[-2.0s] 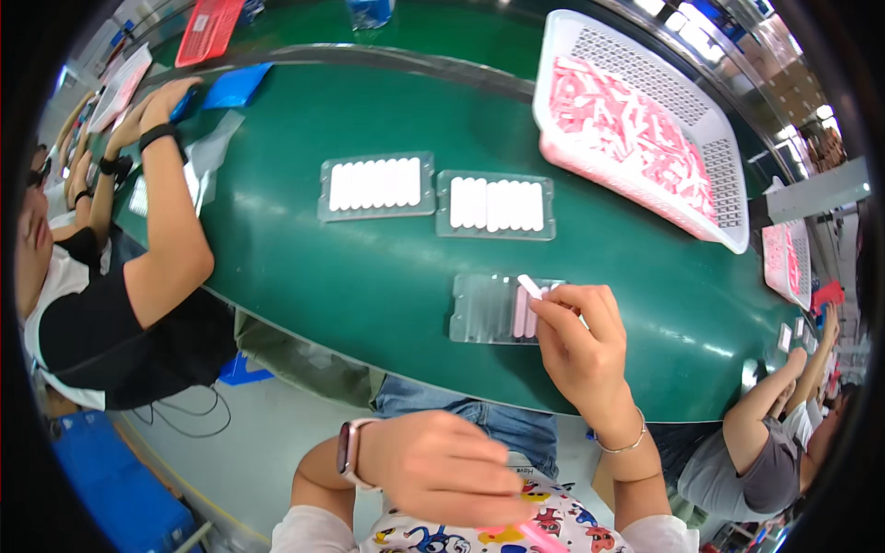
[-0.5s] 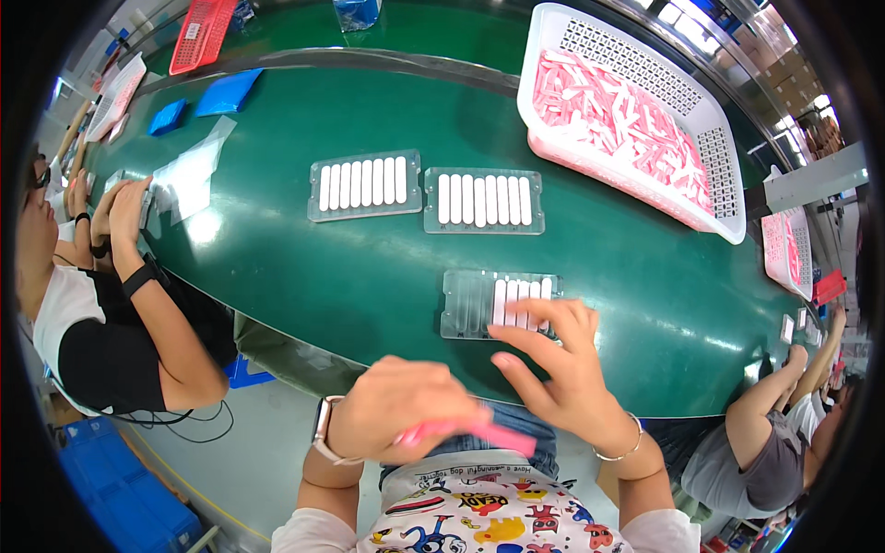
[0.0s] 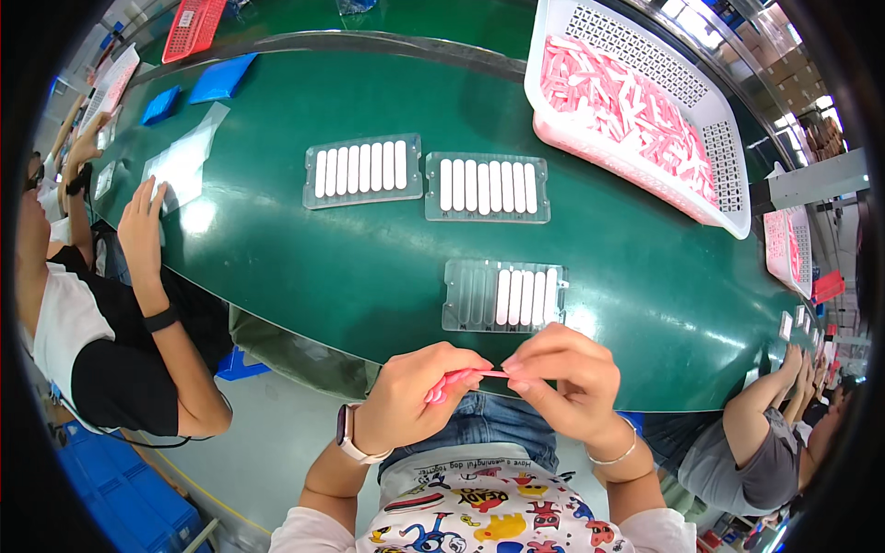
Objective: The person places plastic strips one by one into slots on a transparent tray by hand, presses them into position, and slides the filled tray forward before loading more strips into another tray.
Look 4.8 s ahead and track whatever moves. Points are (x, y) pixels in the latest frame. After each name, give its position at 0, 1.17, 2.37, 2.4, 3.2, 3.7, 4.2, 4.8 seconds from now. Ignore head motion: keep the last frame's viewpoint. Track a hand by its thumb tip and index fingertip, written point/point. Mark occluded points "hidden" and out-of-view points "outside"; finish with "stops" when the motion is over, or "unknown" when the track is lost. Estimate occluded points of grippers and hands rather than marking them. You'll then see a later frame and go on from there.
bunch of pink and white strips: (445, 386) (443, 378) (397, 349) (395, 347) (400, 342) (428, 350) (405, 334) (361, 317)
pink and white plastic strip: (492, 373) (498, 290) (488, 296) (488, 296) (488, 296) hidden hidden hidden
pink and white plastic strip: hidden hidden hidden hidden hidden (449, 335) (471, 296) (469, 296)
left hand: (472, 378)/(481, 360) (440, 370)/(458, 354) (426, 343)/(440, 327) (419, 340)/(437, 325) (417, 342)/(431, 315) (441, 352)/(462, 340) (414, 331)/(436, 328) (368, 312)/(379, 302)
right hand: (511, 379)/(506, 366) (509, 286)/(511, 242) (521, 304)/(521, 295) (520, 285)/(520, 274) (508, 283)/(504, 253) (468, 325)/(460, 316) (471, 345)/(478, 323) (485, 350)/(489, 315)

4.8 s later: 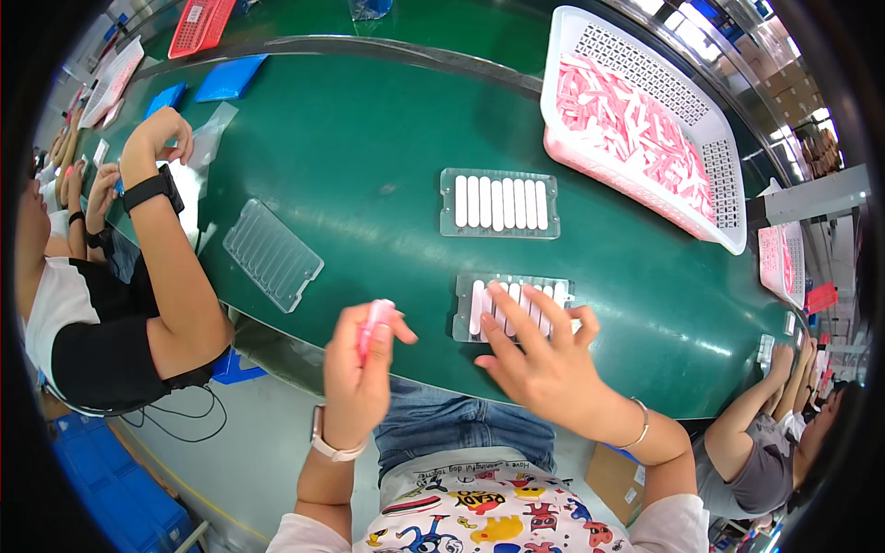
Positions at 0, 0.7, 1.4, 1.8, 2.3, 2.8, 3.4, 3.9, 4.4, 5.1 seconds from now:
clear slotted tray: (513, 308) (522, 308) (606, 221) (523, 208) (501, 193) stops
clear slotted tray with white strips: (499, 203) (499, 203) (499, 203) (404, 201) (376, 198) stops
clear slotted tray: (272, 254) (280, 248) (457, 328) (462, 334) (461, 335) (491, 360) (540, 369) (554, 332) stops
bunch of pink and white strips: (373, 326) (303, 269) (501, 375) (409, 329) (414, 341) (448, 378) (473, 367) (370, 386) hidden hidden
pink and white plastic strip: hidden (493, 303) (589, 211) (500, 202) (491, 194) (481, 185) stops
pink and white plastic strip: (477, 307) (479, 301) (576, 206) (486, 200) (478, 191) (469, 182) stops
left hand: (382, 322)/(391, 312) (302, 280)/(290, 251) (484, 394)/(483, 372) (411, 340)/(404, 311) (414, 354)/(406, 337) (442, 382)/(436, 358) (472, 378)/(473, 349) (388, 384)/(386, 366) (352, 403)/(350, 397) (387, 473)/(385, 473)
right hand: (492, 359)/(497, 326) (511, 348)/(531, 273) (592, 252)/(609, 188) (515, 246)/(512, 181) (391, 255)/(376, 203) (466, 360)/(479, 292) (523, 411)/(551, 340) (515, 335)/(531, 234) (511, 332)/(523, 237) (527, 314)/(540, 229)

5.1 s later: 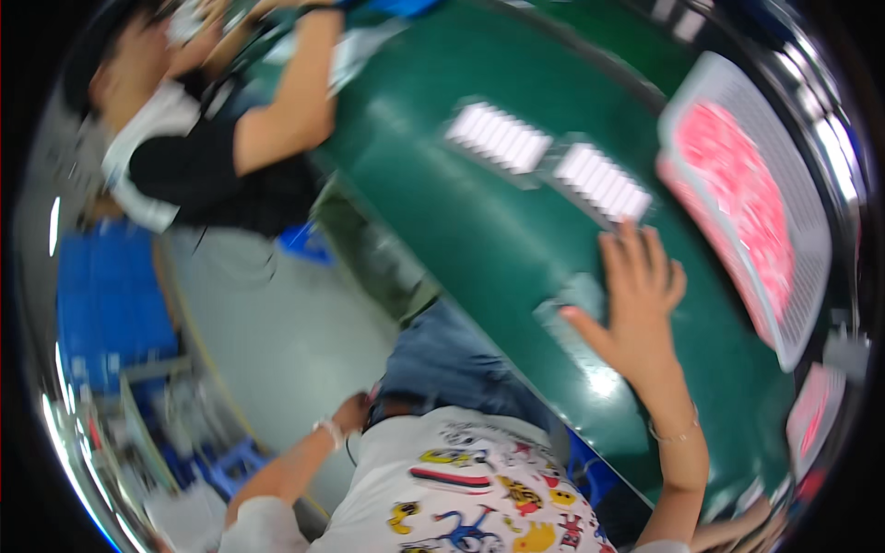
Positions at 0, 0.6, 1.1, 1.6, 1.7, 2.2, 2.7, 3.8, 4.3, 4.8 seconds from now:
bunch of pink and white strips: hidden (373, 434) hidden hidden hidden (365, 398) (435, 323) (559, 384) (523, 348) (518, 311)
pink and white plastic strip: hidden hidden hidden hidden hidden hidden hidden (584, 390) (619, 367) (618, 364)
left hand: (372, 405)/(369, 405) (377, 446)/(378, 451) (381, 449)/(379, 449) (378, 444)/(378, 443) (378, 441)/(379, 440) (368, 402)/(368, 403) (443, 338)/(446, 346) (568, 392)/(564, 403) (537, 356)/(530, 367) (509, 322)/(509, 324)
right hand: (568, 310)/(615, 241) (584, 296)/(608, 234) unknown

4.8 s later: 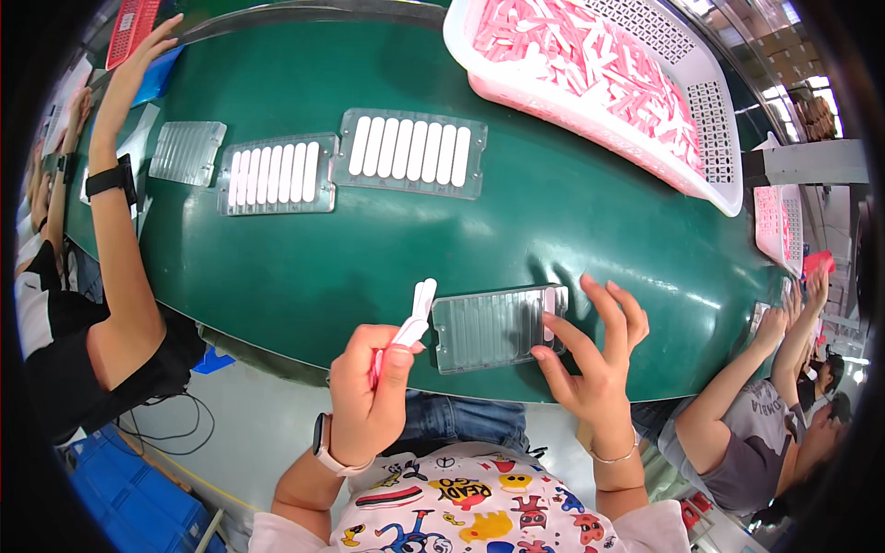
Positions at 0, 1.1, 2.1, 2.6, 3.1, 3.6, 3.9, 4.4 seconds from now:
bunch of pink and white strips: (405, 329) (356, 350) (351, 349) (401, 359) (433, 363) (450, 402) (426, 373) (442, 377)
pink and white plastic strip: (549, 312) hidden hidden hidden hidden hidden (544, 340) (544, 340)
pink and white plastic strip: hidden (426, 310) (418, 330) (450, 403) (463, 398) (495, 381) (535, 331) (540, 329)
left hand: (401, 349)/(405, 345) (361, 352)/(378, 347) (356, 349)/(372, 349) (414, 370)/(427, 361) (446, 368)/(458, 379) (457, 406)/(463, 406) (433, 369)/(443, 387) (453, 382)/(462, 384)
right hand: (537, 348)/(548, 322) (432, 326)/(438, 288) (433, 341)/(427, 301) (463, 421)/(460, 414) (485, 427)/(471, 422) (502, 400)/(504, 401) (542, 343)/(546, 326) (542, 329)/(553, 297)

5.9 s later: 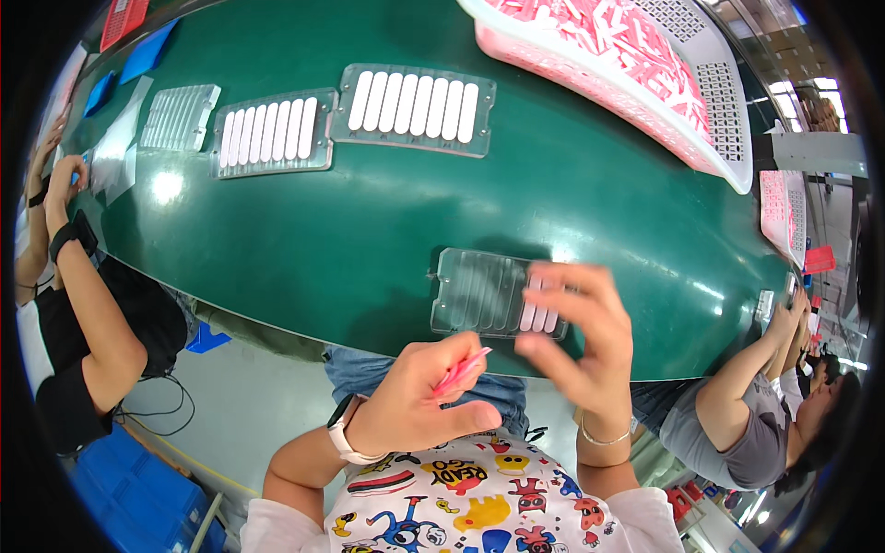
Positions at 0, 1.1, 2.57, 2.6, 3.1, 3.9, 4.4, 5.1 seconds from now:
bunch of pink and white strips: (460, 372) (426, 360) (433, 392) (434, 392) (412, 383) (435, 379) (427, 376) (420, 378)
pink and white plastic strip: hidden (495, 367) (490, 438) (485, 444) (509, 300) (489, 293) stops
left hand: (499, 406)/(466, 385) (477, 364)/(489, 367) (484, 418)/(486, 414) (485, 420)/(487, 416) (426, 369)/(445, 377) (459, 388)/(485, 366) (454, 373)/(481, 373) (457, 381)/(475, 363)
right hand: (517, 337)/(528, 299) (497, 395)/(494, 390) (488, 426)/(476, 398) (490, 428)/(484, 404) (515, 291)/(514, 267) (482, 374)/(481, 337) (503, 392)/(506, 377) (475, 382)/(459, 362)

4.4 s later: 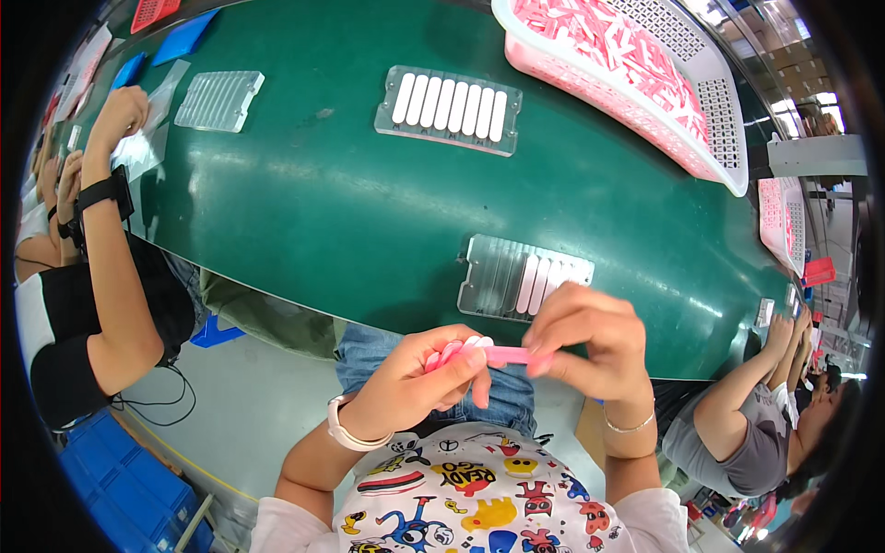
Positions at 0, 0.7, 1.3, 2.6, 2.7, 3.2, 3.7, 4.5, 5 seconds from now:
clear slotted tray: (526, 281) (526, 281) (526, 281) (526, 281) (526, 281) (526, 281) (526, 281) (583, 228) (543, 127)
empty clear slotted tray: (219, 101) (219, 101) (219, 101) (219, 101) (219, 101) (219, 101) (219, 101) (219, 101) (228, 118)
bunch of pink and white strips: (454, 355) (446, 358) (465, 365) (445, 353) (444, 353) (444, 355) (404, 343) (194, 170) (217, 167)
pink and white plastic strip: hidden hidden (492, 350) (500, 283) (498, 280) (499, 283) hidden hidden hidden
left hand: (480, 351)/(504, 355) (483, 360)/(498, 346) (486, 366)/(498, 361) (479, 352)/(462, 362) (475, 352)/(461, 358) (474, 354)/(458, 359) (439, 329)/(433, 344) (206, 150)/(194, 124) (229, 148)/(222, 128)
right hand: (528, 367)/(533, 349) (499, 361)/(487, 338) (504, 352)/(498, 335) (510, 264)/(525, 245) (508, 262)/(522, 244) (509, 276)/(520, 257) (522, 291)/(524, 286) (560, 270)/(593, 195) (519, 170)/(521, 110)

